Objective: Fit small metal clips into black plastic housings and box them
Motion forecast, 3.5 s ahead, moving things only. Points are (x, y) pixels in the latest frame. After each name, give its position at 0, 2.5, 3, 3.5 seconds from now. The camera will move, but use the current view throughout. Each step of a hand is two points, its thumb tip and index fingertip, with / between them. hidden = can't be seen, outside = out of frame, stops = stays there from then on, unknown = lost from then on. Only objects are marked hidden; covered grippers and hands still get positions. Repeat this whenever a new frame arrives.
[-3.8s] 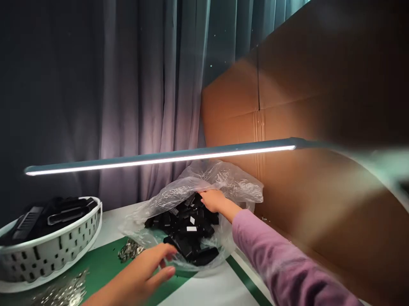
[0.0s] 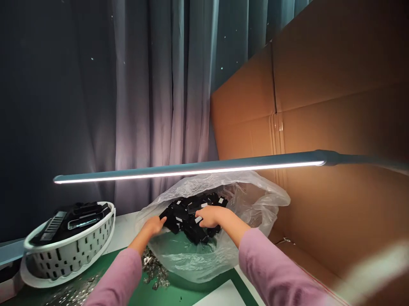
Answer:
clear plastic bag of black housings: (206, 223) (222, 221) stops
right hand: (196, 218)/(196, 213) (162, 239)/(164, 234) (164, 236)/(165, 229) (171, 283)/(162, 278)

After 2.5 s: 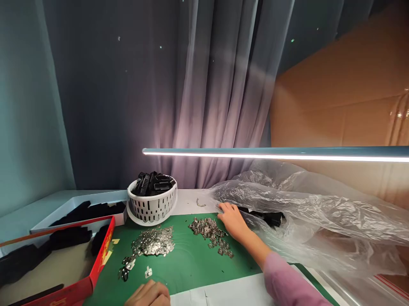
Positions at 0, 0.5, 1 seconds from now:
right hand: (219, 217)/(219, 213) (218, 215)/(218, 209) (235, 255)/(225, 249)

